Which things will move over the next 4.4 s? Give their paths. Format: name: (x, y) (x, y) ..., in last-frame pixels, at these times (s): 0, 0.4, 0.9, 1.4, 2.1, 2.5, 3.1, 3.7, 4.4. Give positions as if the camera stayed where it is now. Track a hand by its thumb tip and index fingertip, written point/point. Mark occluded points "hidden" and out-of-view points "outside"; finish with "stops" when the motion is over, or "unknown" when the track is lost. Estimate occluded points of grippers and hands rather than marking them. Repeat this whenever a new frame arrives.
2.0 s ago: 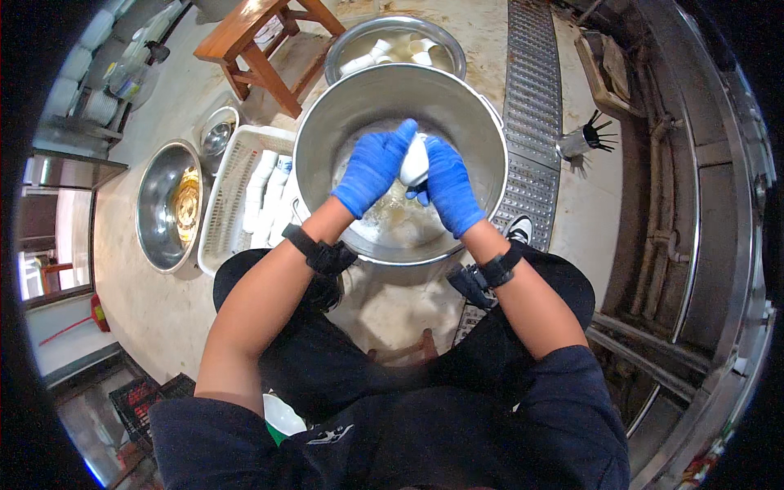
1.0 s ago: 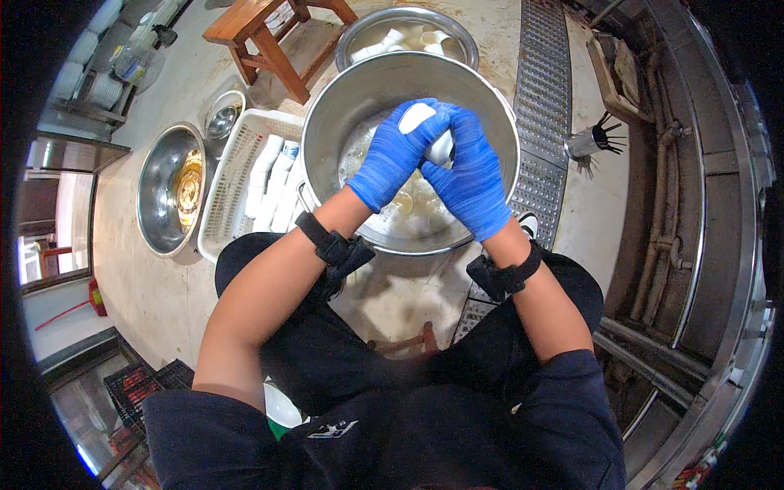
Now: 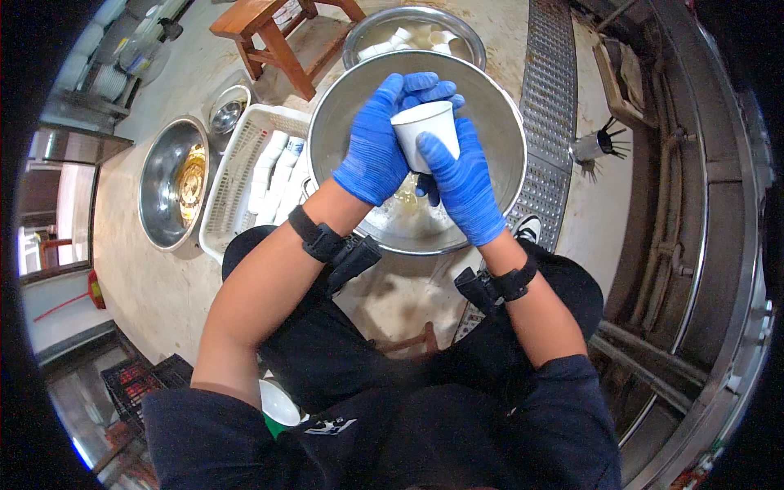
small white cup: (426, 134) (463, 125) (427, 162) (453, 139) (157, 154) (218, 214) (241, 212) (243, 207) hidden
left hand: (398, 76)/(442, 81) (445, 113)/(471, 112) (432, 150)/(428, 147) (431, 134)/(422, 113) (235, 115)/(211, 91) (240, 220)/(227, 208) (260, 223)/(245, 216) (257, 217)/(247, 211) (257, 145)/(248, 133)
right hand: (412, 145)/(437, 125) (434, 155)/(471, 110) (415, 186)/(424, 133) (447, 135)/(448, 132) (376, 259)/(375, 218) (388, 265)/(388, 226) (397, 270)/(397, 238) (397, 269)/(394, 238) (380, 267)/(382, 239)

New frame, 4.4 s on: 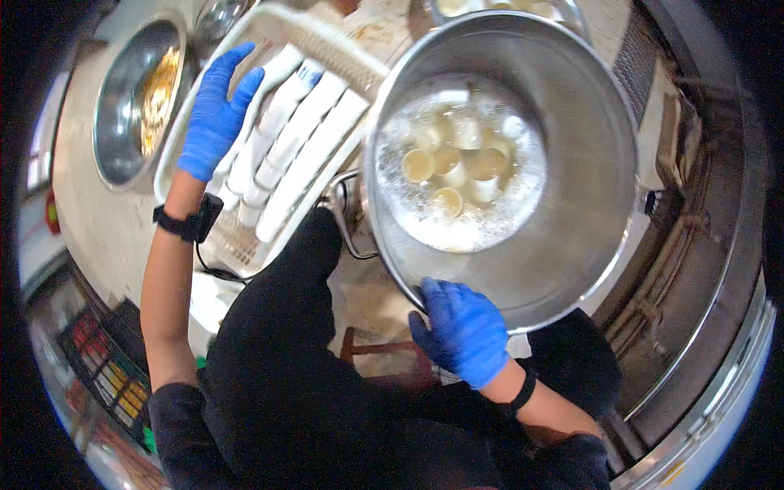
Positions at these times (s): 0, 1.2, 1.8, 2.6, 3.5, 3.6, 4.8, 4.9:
small white cup: hidden hidden (597, 194) (557, 231) (524, 218) (513, 219) (663, 247) (655, 244)
left hand: (254, 75)/(243, 51) (471, 182)/(468, 171) (560, 211)/(566, 202) (552, 248)/(575, 212) (526, 212)/(525, 198) (524, 202)/(523, 185) (594, 178)/(598, 141) (598, 184)/(597, 147)
right hand: (416, 319)/(428, 284) (644, 278)/(658, 259) (625, 228)/(619, 199) (542, 227)/(541, 194) (538, 206)/(540, 198) (523, 209)/(530, 204) (629, 244)/(696, 245) (621, 241)/(688, 237)

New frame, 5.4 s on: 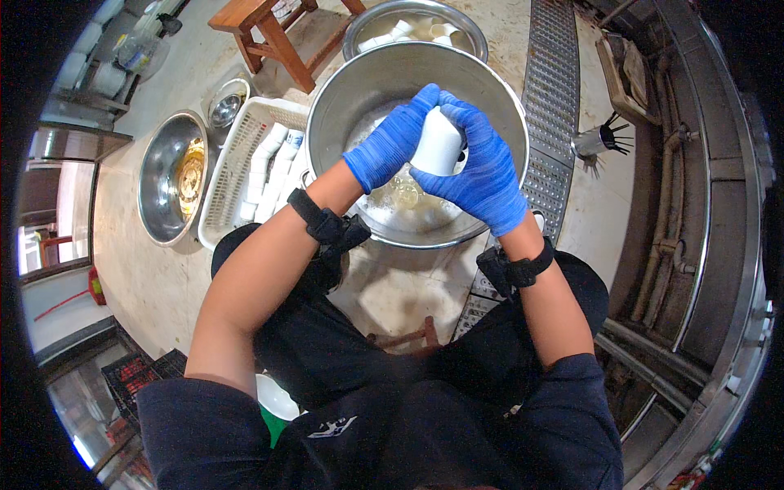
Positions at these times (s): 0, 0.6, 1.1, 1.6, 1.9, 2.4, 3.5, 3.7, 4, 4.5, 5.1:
small white cup: (437, 142) (422, 127) (431, 142) (450, 126) (412, 133) (216, 178) (251, 215) hidden hidden hidden (250, 217)
stack of nested white cups: (261, 160) (261, 160) (261, 160) (261, 160) (261, 160) (261, 160) (261, 160) (214, 171) (223, 166) (231, 165) (239, 166)
left hand: (433, 90)/(454, 101) (420, 93)/(442, 106) (413, 118)/(430, 125) (438, 160)/(430, 110) (397, 155)/(394, 110) (222, 186)/(208, 166) (256, 216)/(244, 205) (262, 204)/(244, 199) (262, 200)/(246, 191) (262, 203)/(247, 196) (257, 216)/(244, 204)
right hand: (418, 168)/(445, 107) (419, 150)/(449, 98) (401, 167)/(432, 107) (465, 137)/(453, 126) (401, 169)/(414, 131) (380, 240)/(378, 200) (395, 252)/(394, 223) (394, 252)/(392, 225) (393, 256)/(391, 227) stops

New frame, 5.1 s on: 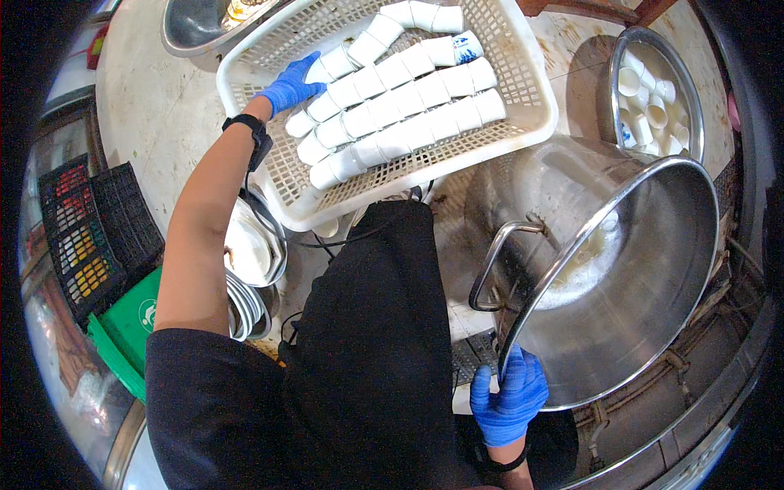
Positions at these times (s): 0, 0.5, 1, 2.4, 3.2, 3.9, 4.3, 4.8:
small white cup: (315, 76) hidden hidden hidden hidden hidden (297, 88) (295, 85)
stack of nested white cups: (385, 29) (389, 26) (402, 17) (391, 35) (385, 40) stops
left hand: (325, 83)/(318, 53) (347, 67)/(336, 36) (398, 40)/(384, 4) (432, 33)/(413, 10) (350, 61)/(336, 44) (296, 66)/(300, 75) (293, 75)/(291, 85) (302, 81)/(286, 81)

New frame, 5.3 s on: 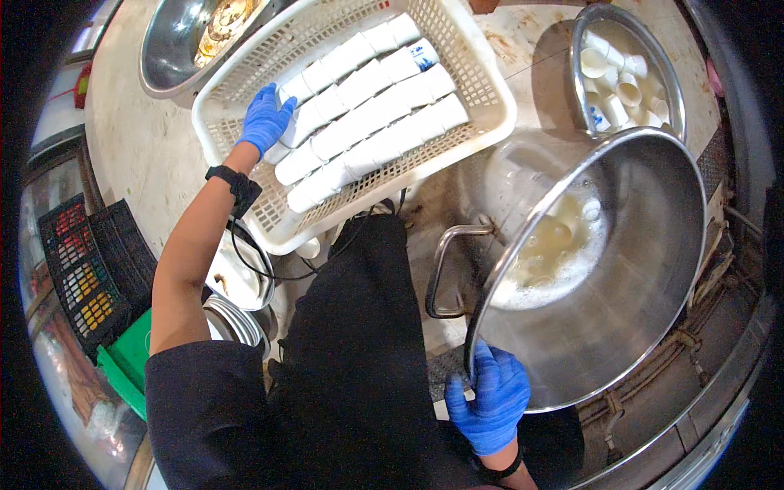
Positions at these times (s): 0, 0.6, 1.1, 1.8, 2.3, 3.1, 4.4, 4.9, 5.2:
small white cup: hidden hidden hidden (553, 192) (652, 324) (630, 324) (645, 341) (623, 345) (669, 340)
left hand: (293, 100)/(271, 85) (686, 203)/(695, 170) (530, 189)/(533, 187) (539, 212)/(563, 169) (615, 333)/(660, 276) (658, 305)/(635, 305) (662, 353)/(662, 314) (604, 379)/(666, 363) (637, 337)/(719, 308)
right hand: (452, 377)/(477, 342) (613, 346)/(634, 322) (630, 354)/(635, 344) (630, 387)/(641, 371) (617, 381)/(633, 365) (644, 357)/(633, 326) (641, 378)/(660, 322) (599, 372)/(641, 324) (571, 373)/(633, 323)

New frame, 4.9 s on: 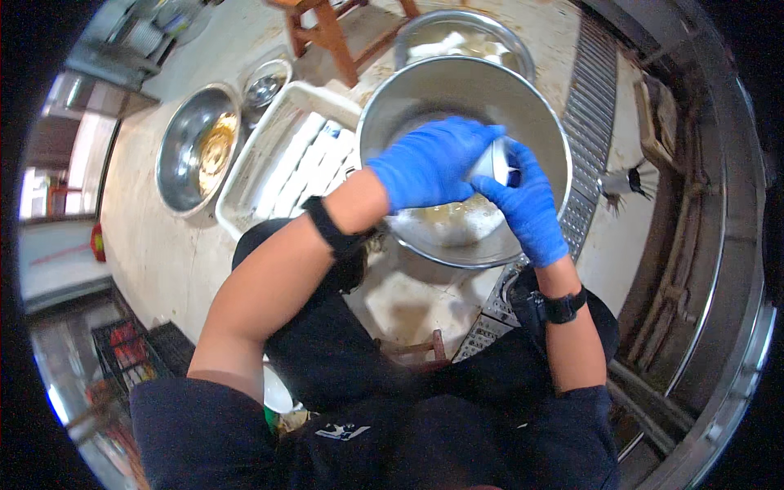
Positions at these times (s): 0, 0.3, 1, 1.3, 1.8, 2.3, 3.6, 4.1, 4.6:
small white cup: (492, 163) (468, 117) (288, 130) (303, 120) (303, 120) (305, 116) (311, 113) stops
left hand: (481, 181)/(507, 133) (451, 137)/(464, 76) (292, 140)/(278, 125) (307, 127)/(295, 114) (307, 127)/(292, 112) (307, 124)/(295, 110) (453, 192)/(446, 185) (445, 191)/(448, 182) (474, 164)/(498, 136)
right hand: (476, 181)/(496, 145) (458, 196)/(484, 148) (420, 268)/(424, 231) (421, 285)/(424, 248) (427, 300)/(428, 265) (427, 299)/(426, 263) (499, 190)/(508, 184) (520, 208)/(529, 196) (494, 202)/(509, 169)

